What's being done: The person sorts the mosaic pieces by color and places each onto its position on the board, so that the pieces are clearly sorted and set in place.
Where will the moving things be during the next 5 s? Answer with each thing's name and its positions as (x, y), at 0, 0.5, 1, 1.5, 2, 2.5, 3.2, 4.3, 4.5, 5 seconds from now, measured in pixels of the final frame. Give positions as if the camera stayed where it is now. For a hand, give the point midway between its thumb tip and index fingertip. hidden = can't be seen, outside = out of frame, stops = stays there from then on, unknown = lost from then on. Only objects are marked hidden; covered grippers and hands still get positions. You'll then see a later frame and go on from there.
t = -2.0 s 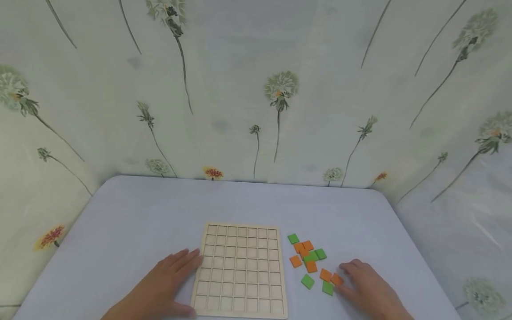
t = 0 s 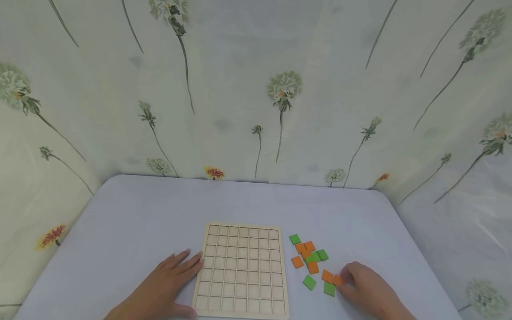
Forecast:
orange square mosaic tile: (338, 280) (336, 275) (331, 268) (322, 262) (312, 255) (302, 250) (287, 243) (268, 237) (264, 237) (255, 237)
right hand: (346, 280) (344, 273) (339, 266) (329, 261) (319, 255) (309, 247) (295, 242) (277, 237) (273, 237) (265, 236)

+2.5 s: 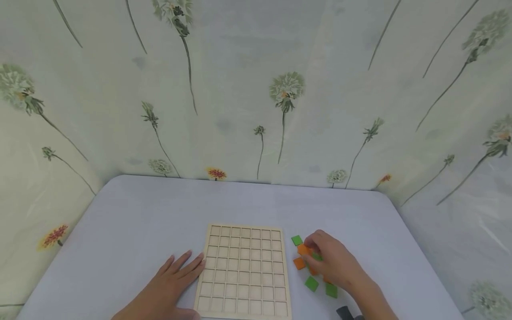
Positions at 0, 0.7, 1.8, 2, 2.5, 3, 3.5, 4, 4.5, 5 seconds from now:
orange square mosaic tile: (304, 251) (289, 244) (270, 238) (266, 237) (257, 237) (247, 237) (238, 241) stops
right hand: (311, 248) (298, 243) (279, 238) (276, 237) (267, 236) (258, 235) (250, 238) (247, 237) stops

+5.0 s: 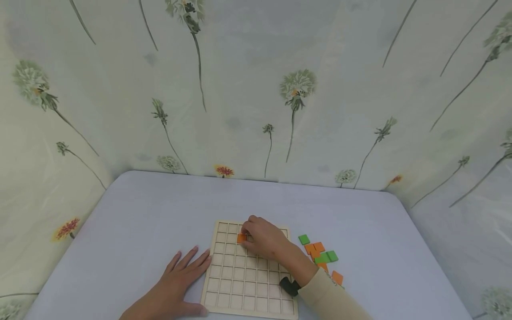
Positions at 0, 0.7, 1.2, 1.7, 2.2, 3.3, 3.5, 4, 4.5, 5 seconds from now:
right hand: (253, 237) (255, 236) (258, 236) (259, 239) (265, 239) (270, 241) (270, 241) (274, 242) (278, 242) (280, 243)

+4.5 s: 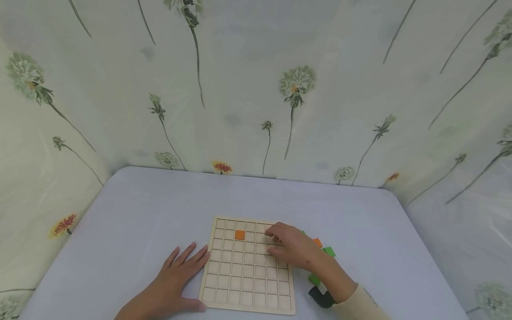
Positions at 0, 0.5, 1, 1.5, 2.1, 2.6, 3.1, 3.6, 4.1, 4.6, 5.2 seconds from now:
right hand: (276, 239) (278, 240) (283, 241) (288, 242) (288, 243) (290, 242) (300, 243) (307, 245) (311, 254) stops

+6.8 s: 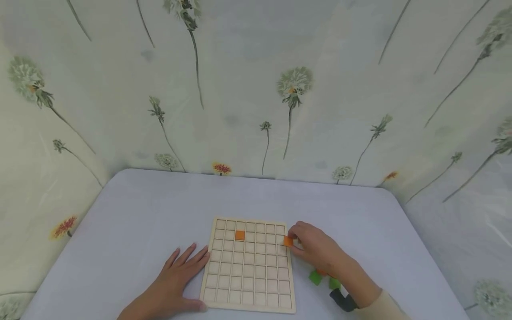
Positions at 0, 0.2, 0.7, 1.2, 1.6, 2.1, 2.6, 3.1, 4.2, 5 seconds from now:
orange square mosaic tile: (288, 242) (284, 240) (270, 235) (261, 232) (255, 234) (251, 235) stops
right hand: (297, 240) (293, 239) (281, 235) (272, 232) (266, 232) (263, 233) (262, 233) (261, 234) (267, 234) (275, 235)

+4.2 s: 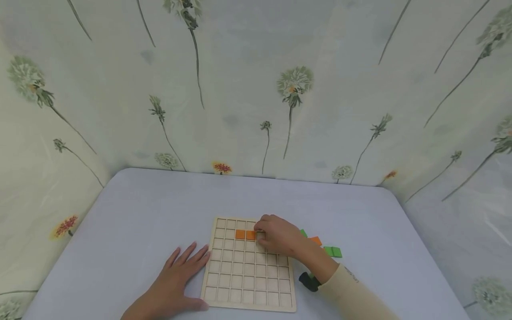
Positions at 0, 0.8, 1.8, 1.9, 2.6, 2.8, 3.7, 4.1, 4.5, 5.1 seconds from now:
right hand: (267, 233) (275, 234) (274, 238) (275, 238) (287, 235) (290, 234) (307, 235) (313, 237) (319, 238) (322, 240)

